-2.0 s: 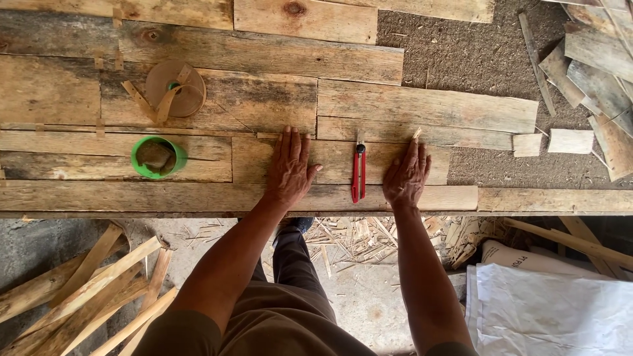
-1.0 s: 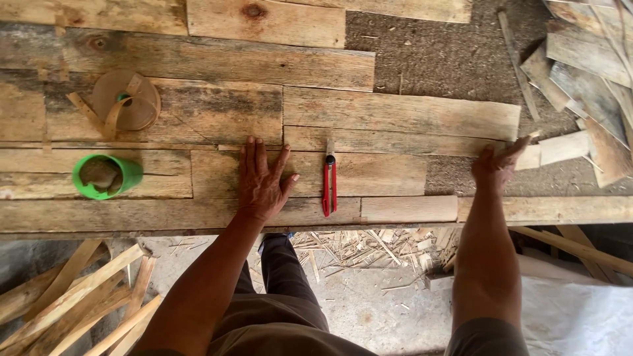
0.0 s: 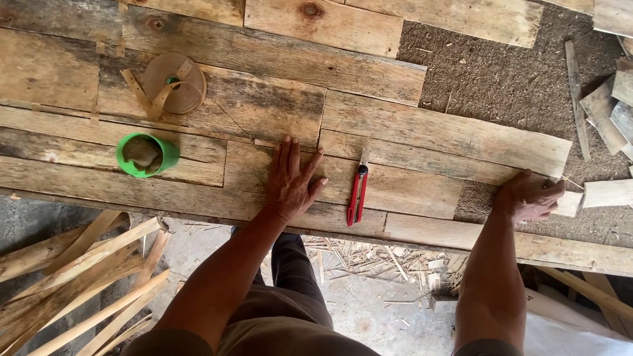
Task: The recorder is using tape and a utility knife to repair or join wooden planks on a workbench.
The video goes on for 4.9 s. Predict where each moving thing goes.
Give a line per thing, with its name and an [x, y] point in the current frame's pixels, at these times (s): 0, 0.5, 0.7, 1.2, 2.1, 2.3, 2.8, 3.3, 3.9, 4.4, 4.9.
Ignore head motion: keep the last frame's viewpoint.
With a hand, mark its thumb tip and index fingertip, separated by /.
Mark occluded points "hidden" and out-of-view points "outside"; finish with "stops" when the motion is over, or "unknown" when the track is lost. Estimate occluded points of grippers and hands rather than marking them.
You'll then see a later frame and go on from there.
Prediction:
left hand: [327, 179]/[322, 146] [325, 180]/[320, 148] [325, 180]/[319, 148] [323, 179]/[300, 147] [312, 175]/[300, 147] [311, 174]/[302, 153] [311, 173]/[309, 143] [311, 172]/[308, 143] [311, 172]/[307, 142] [311, 172]/[308, 143] [309, 171]/[297, 143]
right hand: [531, 170]/[566, 180] [529, 176]/[557, 181] [528, 176]/[556, 180] [506, 162]/[538, 166] [316, 148]/[321, 148] [314, 143]/[318, 142] [311, 139]/[315, 141] [312, 143]/[315, 142] [312, 139]/[324, 129] [315, 130]/[335, 131] [310, 148]/[333, 135]

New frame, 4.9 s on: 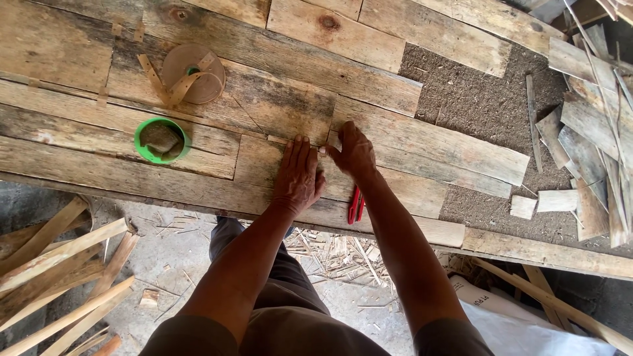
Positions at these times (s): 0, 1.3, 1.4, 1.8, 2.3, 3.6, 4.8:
red utility knife: [356, 203] [356, 203] [356, 203] [364, 186] [372, 185] [346, 242] [324, 248]
left hand: [321, 172]/[312, 144] [326, 173]/[314, 147] [326, 173]/[312, 148] [326, 172]/[314, 144] [284, 246]/[281, 221] [157, 70]/[142, 69] [173, 103]/[168, 98]
right hand: [321, 151]/[343, 140] [326, 171]/[341, 138] [330, 167]/[341, 143] [350, 202]/[380, 192] [358, 200]/[382, 195] [332, 251]/[355, 248] [308, 258]/[329, 250]

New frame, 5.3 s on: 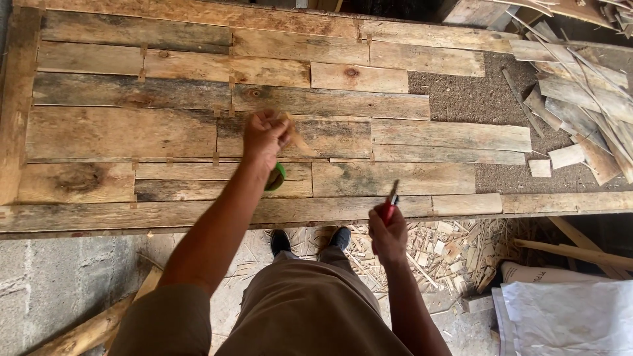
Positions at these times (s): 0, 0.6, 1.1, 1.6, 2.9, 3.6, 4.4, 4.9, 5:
red utility knife: [391, 205] [401, 183] [405, 165] [406, 157] [476, 153] [381, 160] [378, 177] [368, 168] [367, 166]
roll of brown paper tape: [276, 129] [281, 130] [281, 130] [278, 129] [253, 122] [267, 117] stops
left hand: [286, 118]/[286, 115] [349, 177]/[329, 165] [319, 159]/[305, 150] [298, 138]/[279, 117] [242, 111]/[233, 107] [360, 181]/[357, 174] [347, 167]/[350, 158] [350, 162]/[354, 149] [350, 162]/[355, 149]
right hand: [372, 214]/[374, 211] [383, 182]/[386, 176] [383, 175]/[388, 166] [381, 169]/[386, 159] [452, 159]/[463, 146] [370, 170]/[379, 161] [379, 187]/[381, 177] [375, 175]/[374, 168] [373, 174]/[371, 166]

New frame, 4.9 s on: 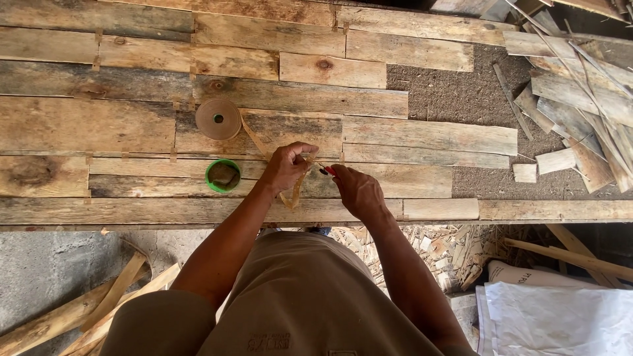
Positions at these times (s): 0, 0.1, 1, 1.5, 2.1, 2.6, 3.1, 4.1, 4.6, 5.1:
left hand: [311, 164]/[316, 150] [311, 164]/[316, 150] [311, 153]/[315, 142] [310, 150]/[312, 144] [309, 159]/[316, 147] [309, 159]/[316, 147] [305, 152]/[310, 136] [303, 151]/[304, 146] [305, 154]/[302, 136] [307, 156]/[302, 151]
right hand: [336, 178]/[336, 171] [334, 177]/[334, 168] [345, 187]/[344, 185] [347, 180]/[347, 177] [335, 173]/[333, 165] [335, 171]/[333, 165] [337, 181]/[334, 176] [340, 174]/[340, 168] stops

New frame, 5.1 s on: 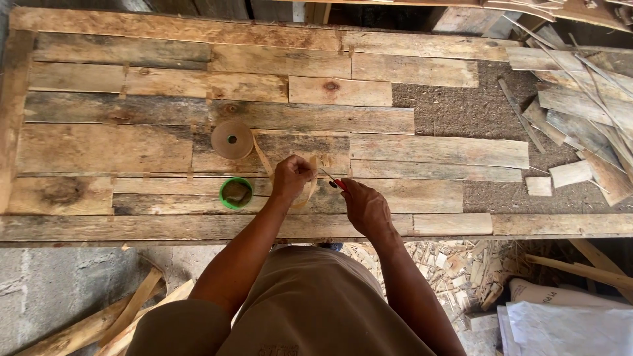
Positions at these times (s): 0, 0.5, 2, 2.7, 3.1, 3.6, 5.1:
left hand: [315, 171]/[310, 167] [319, 172]/[320, 161] [314, 180]/[324, 163] [313, 174]/[316, 157] [317, 171]/[317, 167] [318, 173]/[319, 168] [317, 172]/[320, 153]
right hand: [344, 191]/[343, 183] [344, 187]/[341, 177] [341, 185]/[339, 175] [348, 195]/[344, 187] [355, 192]/[355, 188] [347, 190]/[345, 180] [351, 196]/[351, 190]

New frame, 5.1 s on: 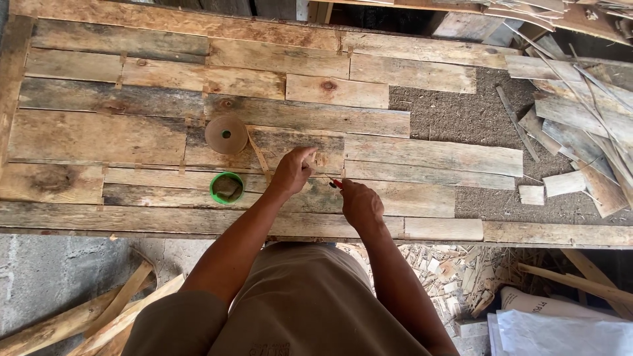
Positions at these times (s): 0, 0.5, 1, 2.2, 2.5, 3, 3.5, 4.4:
red utility knife: [336, 184] [338, 179] [327, 177] [330, 181] [338, 179] [327, 176] [322, 173] [323, 178]
right hand: [344, 194]/[345, 187] [346, 187]/[347, 184] [336, 183]/[338, 179] [340, 190]/[340, 186] [345, 189]/[348, 188] [337, 184]/[338, 179] [333, 180]/[334, 177] [334, 188]/[334, 184]

